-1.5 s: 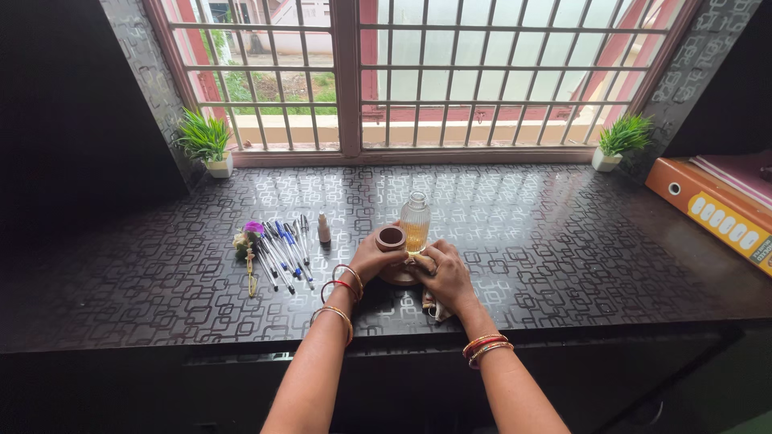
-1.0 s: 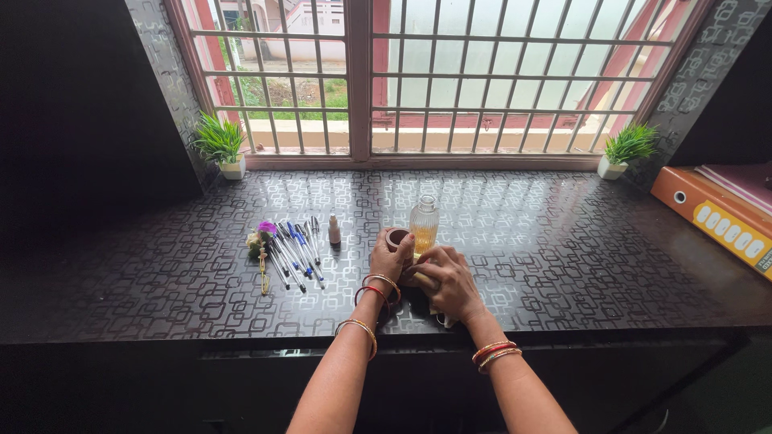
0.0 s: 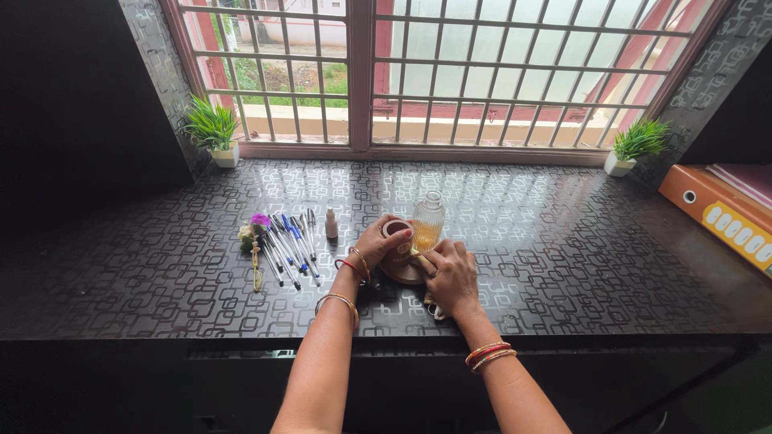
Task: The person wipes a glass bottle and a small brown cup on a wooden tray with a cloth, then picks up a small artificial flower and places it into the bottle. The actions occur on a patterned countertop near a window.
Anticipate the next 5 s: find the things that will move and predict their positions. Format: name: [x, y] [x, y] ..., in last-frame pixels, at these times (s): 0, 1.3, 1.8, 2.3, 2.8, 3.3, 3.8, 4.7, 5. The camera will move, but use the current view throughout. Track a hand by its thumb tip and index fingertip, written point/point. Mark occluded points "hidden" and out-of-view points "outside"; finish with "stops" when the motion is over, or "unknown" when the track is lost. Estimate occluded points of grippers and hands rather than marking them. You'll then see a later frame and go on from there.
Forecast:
patterned beige cloth: [433, 301] [411, 290] [426, 303] [416, 320] [431, 311] [427, 305] [433, 303] [456, 272] [454, 264]
left hand: [409, 233]/[406, 226] [405, 234]/[396, 222] [405, 235]/[398, 223] [406, 236]/[399, 225] [413, 244]/[398, 225] [417, 252]/[395, 231] [411, 253]/[402, 227] stops
right hand: [417, 263]/[421, 255] [415, 244]/[416, 242] [416, 266]/[415, 255] [403, 284]/[395, 269] [423, 274]/[415, 261] [425, 270]/[417, 253] [420, 266]/[417, 257] [451, 243]/[444, 243] [438, 232]/[433, 229]

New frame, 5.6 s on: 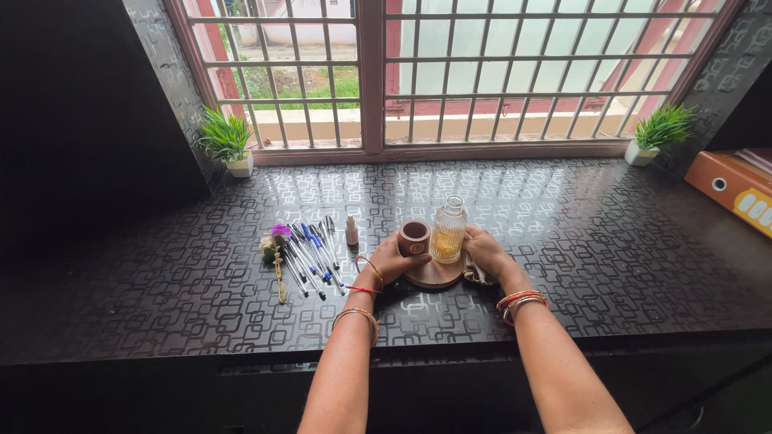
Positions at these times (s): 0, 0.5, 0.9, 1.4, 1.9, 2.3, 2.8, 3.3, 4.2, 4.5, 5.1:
patterned beige cloth: [476, 272] [479, 285] [473, 293] [468, 309] [467, 315] [463, 327] [457, 334] [442, 333] [415, 340] [422, 339] [455, 322]
right hand: [454, 233]/[448, 235] [465, 251]/[456, 239] [466, 260]/[467, 241] [463, 272]/[465, 248] [463, 275]/[460, 255] [459, 288]/[454, 270] [448, 294]/[441, 273] [432, 292]/[429, 269] [400, 301]/[397, 287] [414, 294]/[413, 274] [453, 284]/[451, 265]

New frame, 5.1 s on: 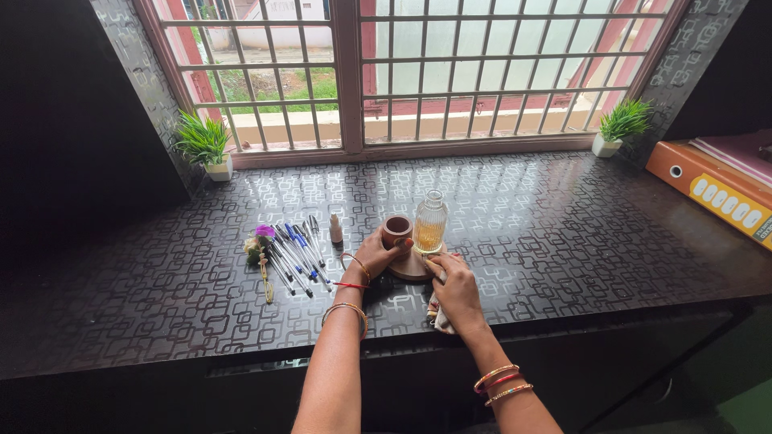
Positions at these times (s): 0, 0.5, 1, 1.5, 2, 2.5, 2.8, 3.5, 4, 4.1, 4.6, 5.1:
patterned beige cloth: [438, 311] [458, 289] [461, 270] [459, 262] [457, 281] [440, 307] [438, 314] [443, 309] [438, 309] [435, 310] [422, 301] [429, 319]
right hand: [434, 275]/[431, 257] [448, 256]/[446, 250] [453, 241]/[449, 236] [447, 236]/[444, 230] [451, 247]/[449, 238] [435, 270]/[442, 253] [423, 284]/[435, 259] [433, 273]/[433, 262] [434, 272]/[427, 255] [428, 267]/[429, 255] [415, 258]/[419, 246] [417, 272]/[420, 264]

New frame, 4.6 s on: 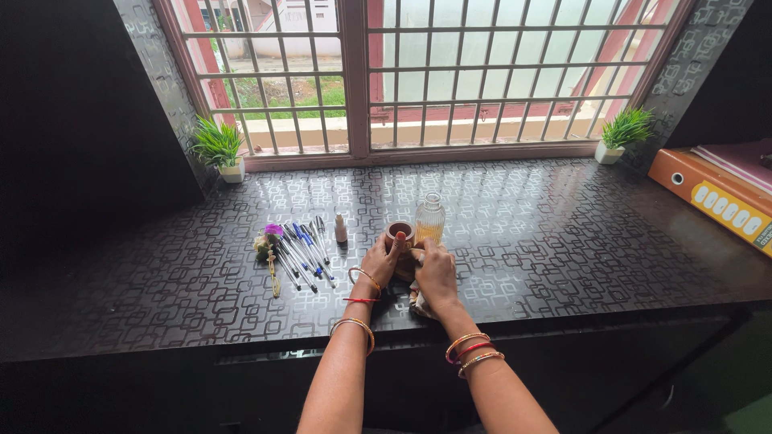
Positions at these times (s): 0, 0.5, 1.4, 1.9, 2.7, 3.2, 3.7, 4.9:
patterned beige cloth: [421, 299] [427, 316] [438, 316] [451, 299] [458, 275] [456, 269] [459, 263] [426, 214]
small brown cup: [399, 236] [400, 237] [399, 239] [398, 237] [394, 231] [392, 227] [393, 226] [395, 213]
left hand: [402, 236]/[393, 234] [402, 238]/[394, 235] [403, 237]/[395, 239] [418, 252]/[394, 227] [409, 250]/[395, 219] [406, 246]/[395, 216] [411, 238]/[386, 215] [399, 215]/[395, 202]
right hand: [415, 257]/[419, 246] [417, 271]/[420, 262] [429, 269]/[434, 261] [439, 258]/[444, 250] [444, 240]/[447, 232] [442, 236]/[443, 228] [449, 230]/[448, 216] [424, 221]/[419, 195]

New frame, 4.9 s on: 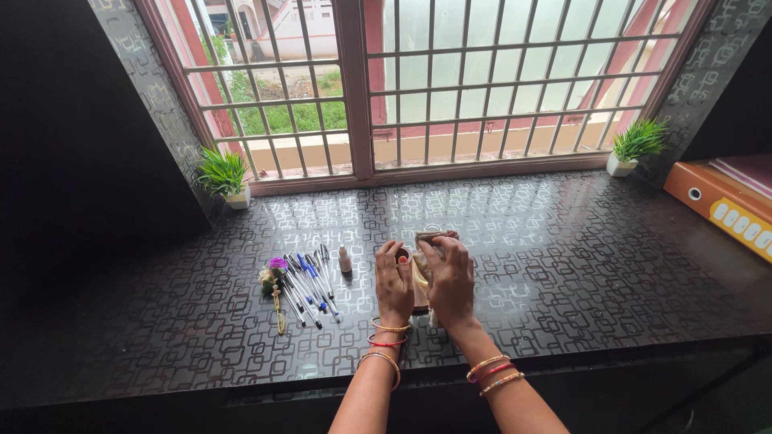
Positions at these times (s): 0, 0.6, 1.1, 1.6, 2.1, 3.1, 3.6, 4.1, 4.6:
patterned beige cloth: [431, 259] [431, 257] [427, 271] [424, 284] [447, 271] [453, 299] [456, 273] [450, 301] [443, 301]
right hand: [429, 266]/[423, 240] [423, 282]/[418, 258] [423, 294]/[419, 269] [420, 296]/[419, 291] [454, 265]/[449, 253] [458, 267]/[468, 257] [445, 227]/[432, 222] [424, 273]/[445, 236] [422, 275]/[438, 248]

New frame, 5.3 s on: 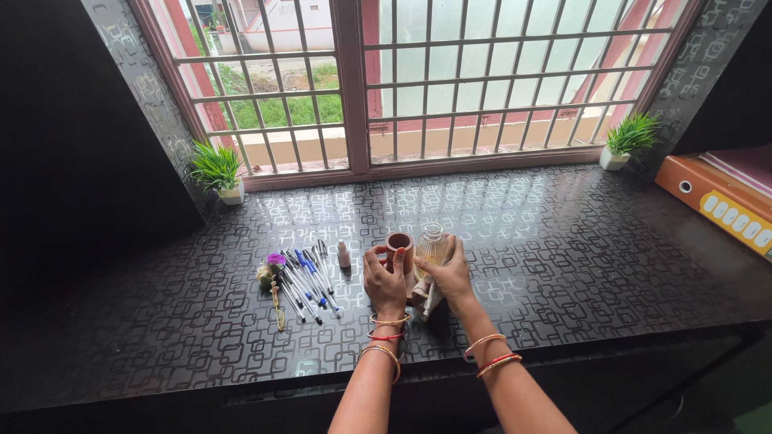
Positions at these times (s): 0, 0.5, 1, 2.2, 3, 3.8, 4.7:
patterned beige cloth: [428, 293] [465, 281] [456, 294] [438, 312] [441, 303] [444, 310] [418, 327]
small brown cup: [399, 247] [401, 249] [402, 248] [408, 239] [408, 242] [409, 241] [414, 237]
left hand: [404, 248]/[383, 250] [406, 250]/[387, 251] [407, 250]/[387, 250] [408, 251]/[397, 235] [409, 253]/[398, 236] [423, 261]/[398, 236] [413, 260]/[404, 234]
right hand: [416, 259]/[438, 237] [426, 258]/[421, 231] [427, 278]/[429, 239] [436, 278]/[436, 253] [441, 242]/[433, 236] [446, 254]/[431, 254] [419, 299]/[449, 265]

